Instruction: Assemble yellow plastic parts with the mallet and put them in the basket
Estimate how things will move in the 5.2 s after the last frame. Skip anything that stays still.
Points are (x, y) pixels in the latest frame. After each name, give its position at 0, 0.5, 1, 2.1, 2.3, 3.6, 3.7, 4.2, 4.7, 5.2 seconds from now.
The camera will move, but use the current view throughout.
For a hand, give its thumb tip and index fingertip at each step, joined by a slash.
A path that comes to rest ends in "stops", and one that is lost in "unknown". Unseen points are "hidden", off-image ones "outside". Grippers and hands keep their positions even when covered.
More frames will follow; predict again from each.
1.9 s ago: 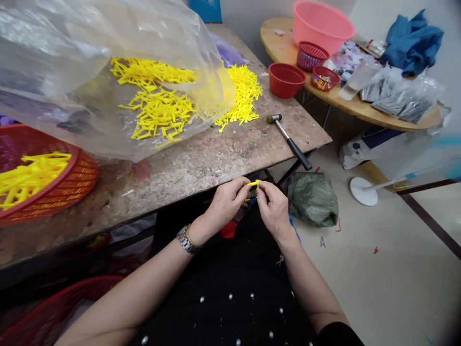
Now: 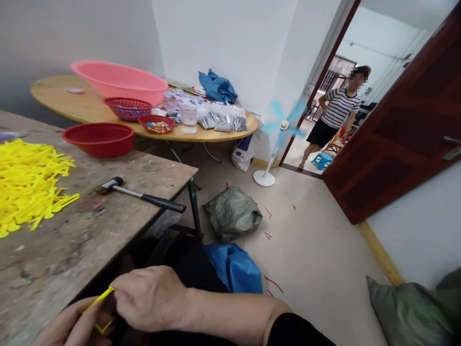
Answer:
black-handled mallet: (140, 197) (140, 197) (140, 197) (137, 200) (136, 199) (67, 297) (66, 299) (25, 303) (47, 288) (74, 282)
yellow plastic U-shaped assembly: (103, 297) (107, 300) (114, 283) outside outside outside outside outside outside outside
right hand: (110, 300)/(114, 294) (107, 300)/(105, 293) (122, 280)/(116, 280) (165, 215)/(161, 202) (165, 214)/(160, 198) (126, 298)/(107, 285) (127, 299)/(109, 285) (113, 306)/(82, 290) (121, 299)/(93, 279) (131, 292)/(115, 271)

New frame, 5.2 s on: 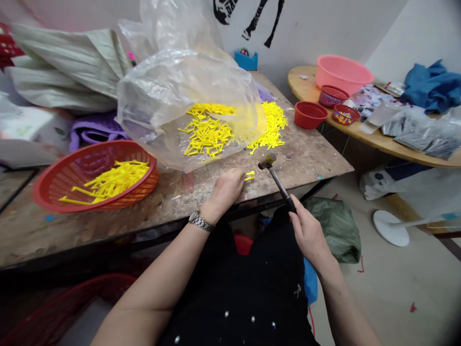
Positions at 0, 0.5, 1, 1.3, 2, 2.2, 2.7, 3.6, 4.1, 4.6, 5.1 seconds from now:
black-handled mallet: (279, 185) (304, 185) (314, 180) stops
yellow plastic U-shaped assembly: (249, 175) (247, 170) (221, 167) (137, 148) (106, 160) (106, 162) hidden hidden hidden hidden hidden
left hand: (243, 177)/(244, 182) (239, 172)/(239, 180) (209, 170)/(213, 176) (122, 156)/(132, 159) (92, 166)/(105, 171) (93, 167)/(105, 174) (82, 167)/(96, 173) (221, 189)/(227, 187) (218, 177)/(223, 175) (210, 154)/(212, 154) (212, 153)/(211, 152)
right hand: (293, 213)/(290, 195) (303, 208)/(307, 193) (309, 189)/(312, 179) (309, 184)/(311, 177) (312, 203)/(314, 201) (306, 205)/(306, 204) (286, 218)/(285, 216) (281, 219)/(278, 216) (281, 221)/(276, 216) (284, 225)/(278, 219) (279, 224)/(272, 219)

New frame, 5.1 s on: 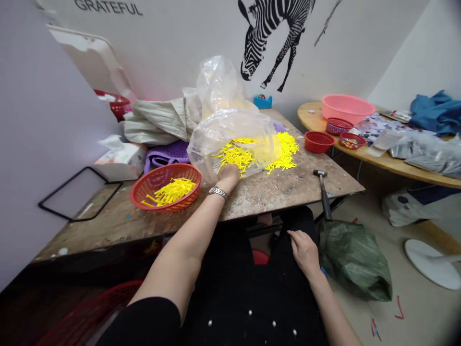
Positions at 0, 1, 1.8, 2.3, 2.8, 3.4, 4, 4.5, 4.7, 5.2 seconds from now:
yellow plastic L-shaped part: hidden hidden (232, 165) (255, 178) (274, 208) (270, 199) (257, 186) stops
left hand: (237, 173)/(236, 172) (232, 170)/(234, 171) (233, 167)/(234, 167) (251, 173)/(249, 173) (273, 199)/(272, 203) (270, 200)/(272, 202) (258, 186)/(257, 189) stops
right hand: (294, 237)/(287, 232) (280, 235)/(275, 233) (282, 236)/(276, 235) (280, 233)/(273, 228) (282, 210)/(277, 208) (274, 199)/(272, 205) (286, 172)/(283, 172) (284, 168)/(283, 170) (287, 172)/(286, 174) (288, 181)/(286, 183)

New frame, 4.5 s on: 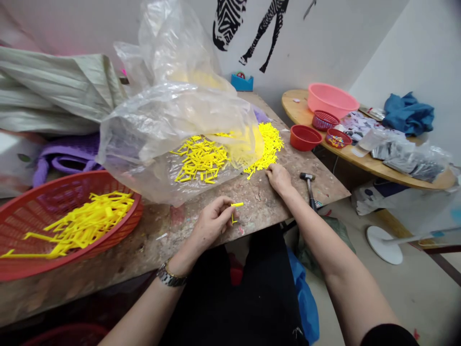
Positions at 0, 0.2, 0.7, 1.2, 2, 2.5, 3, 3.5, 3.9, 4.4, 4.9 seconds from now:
yellow plastic L-shaped part: (236, 206) (235, 206) (233, 205) (234, 207) (236, 209) (243, 212) (251, 216) (254, 219) (256, 220) (259, 223) (261, 224)
yellow plastic stick part: hidden hidden (267, 194) (266, 195) (266, 194) (260, 207) (259, 215) (261, 217) (262, 219) (264, 220) (266, 221)
left hand: (236, 207)/(235, 209) (237, 207)/(236, 205) (236, 206)/(234, 205) (239, 208)/(235, 208) (240, 211)/(238, 213) (246, 214)/(244, 216) (252, 220)/(251, 221) (256, 223)/(255, 226) (256, 224)/(256, 227) (258, 227)/(259, 230) (261, 229)/(261, 232)
right hand: (268, 172)/(267, 173) (272, 176)/(270, 178) (273, 189)/(270, 190) (273, 192)/(271, 194) (274, 194)/(270, 197) (266, 213)/(257, 210) (265, 222)/(256, 218) (266, 226)/(256, 220) (267, 227)/(257, 221) (269, 229)/(260, 220) (270, 230)/(261, 221)

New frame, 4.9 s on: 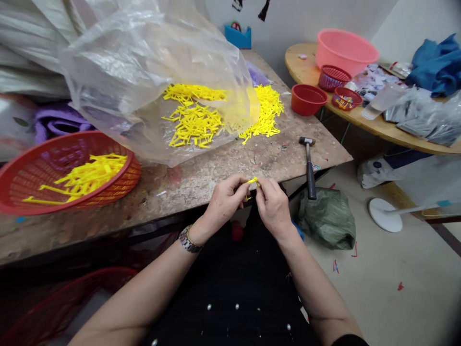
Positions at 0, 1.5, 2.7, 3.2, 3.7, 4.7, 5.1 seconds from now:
yellow plastic L-shaped part: (251, 182) (255, 185) (261, 188) (262, 190) (263, 191) (264, 187) (260, 179)
yellow plastic stick part: (257, 180) (260, 184) (265, 188) (268, 189) (268, 191) (270, 191) (265, 188)
left hand: (250, 185)/(251, 189) (253, 188)/(253, 193) (259, 191)/(259, 198) (260, 191)/(261, 197) (261, 193)/(262, 198) (264, 192)/(264, 189) (256, 186)/(255, 195)
right hand: (261, 188)/(252, 180) (263, 192)/(255, 184) (269, 197)/(260, 188) (273, 196)/(264, 188) (272, 199)/(262, 188) (271, 196)/(267, 187) (263, 193)/(263, 184)

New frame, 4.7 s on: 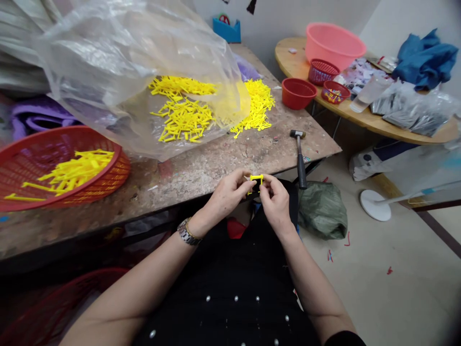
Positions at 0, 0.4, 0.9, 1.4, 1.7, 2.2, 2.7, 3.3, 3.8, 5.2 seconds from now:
black-handled mallet: (300, 158) (300, 158) (300, 158) (299, 157) (307, 156) (297, 161) (280, 163) (280, 162) (282, 160) (302, 163)
yellow plastic L-shaped part: (255, 178) (251, 171) (240, 157) (253, 150) (258, 148) (259, 149) (259, 151) (259, 151) (259, 150) (255, 143)
yellow plastic stick part: (261, 182) (256, 179) (243, 163) (253, 156) (258, 153) stops
left hand: (255, 182)/(255, 180) (247, 177)/(246, 186) (237, 161)/(237, 167) (248, 152)/(247, 159) (256, 150)/(252, 156) (255, 151)/(253, 157) (255, 153)/(255, 157) (253, 152)/(253, 158) (253, 153)/(253, 159) (250, 147)/(251, 155)
right hand: (263, 186)/(259, 178) (255, 184)/(255, 175) (305, 168)/(304, 165) (299, 168)/(297, 173) (306, 173)/(303, 173) (301, 188)/(299, 179) (292, 192)/(291, 177) (294, 191)/(292, 175) (295, 189)/(295, 171) (300, 179)/(301, 169)

